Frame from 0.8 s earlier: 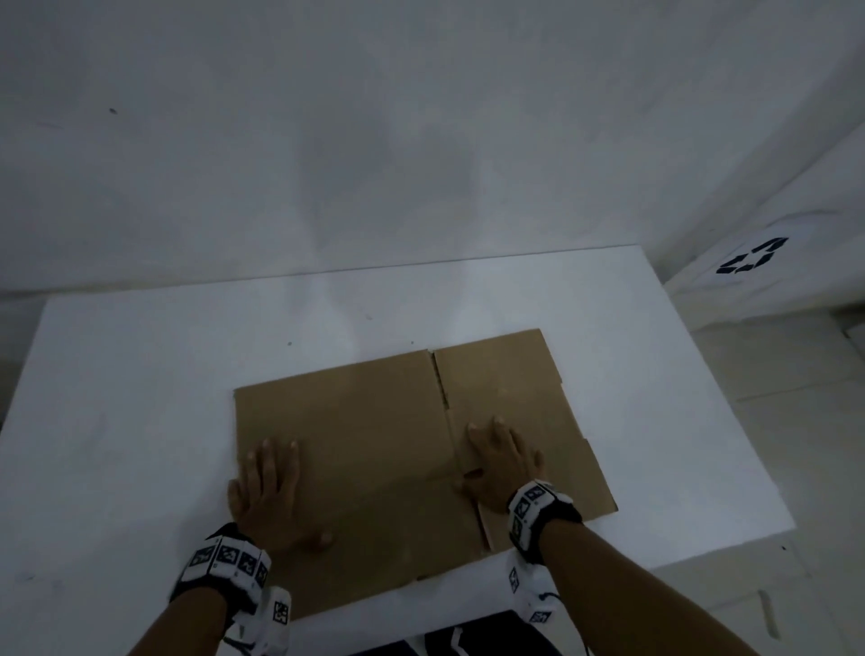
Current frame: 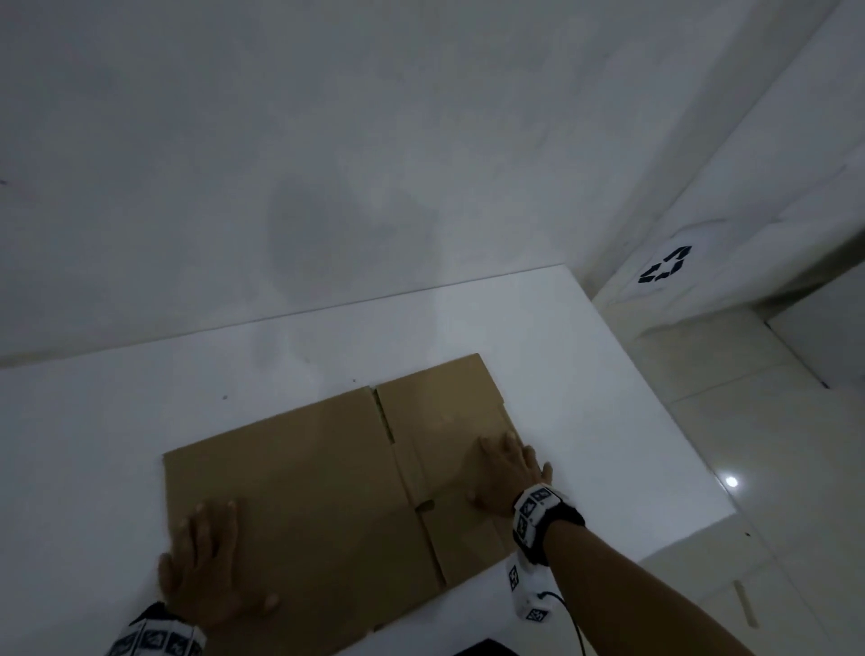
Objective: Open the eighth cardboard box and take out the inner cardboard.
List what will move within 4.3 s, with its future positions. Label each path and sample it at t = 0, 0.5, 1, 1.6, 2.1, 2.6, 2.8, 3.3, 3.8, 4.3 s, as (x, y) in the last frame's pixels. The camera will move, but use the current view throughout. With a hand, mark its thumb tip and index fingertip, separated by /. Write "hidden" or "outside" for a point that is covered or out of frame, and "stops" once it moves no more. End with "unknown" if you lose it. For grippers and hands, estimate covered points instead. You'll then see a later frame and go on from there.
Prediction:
flattened brown cardboard box marked PICO: (354, 506) (346, 508) (343, 529) (347, 532) (345, 509) (467, 478) (567, 510) (824, 582) outside outside
left hand: (294, 591)/(224, 498) (265, 509)/(234, 467) (262, 481)/(238, 457) (244, 500)/(240, 508) (226, 533)/(225, 545) (328, 499)/(336, 491) (436, 509)/(441, 506) (705, 546)/(713, 557) (813, 447)/(819, 454) (802, 413)/(823, 411)
right hand: (467, 495)/(483, 440) (433, 578)/(457, 545) (371, 614)/(417, 616) (407, 587)/(423, 574) (431, 541)/(437, 518) (547, 545)/(563, 518) (642, 579)/(656, 554) outside outside outside

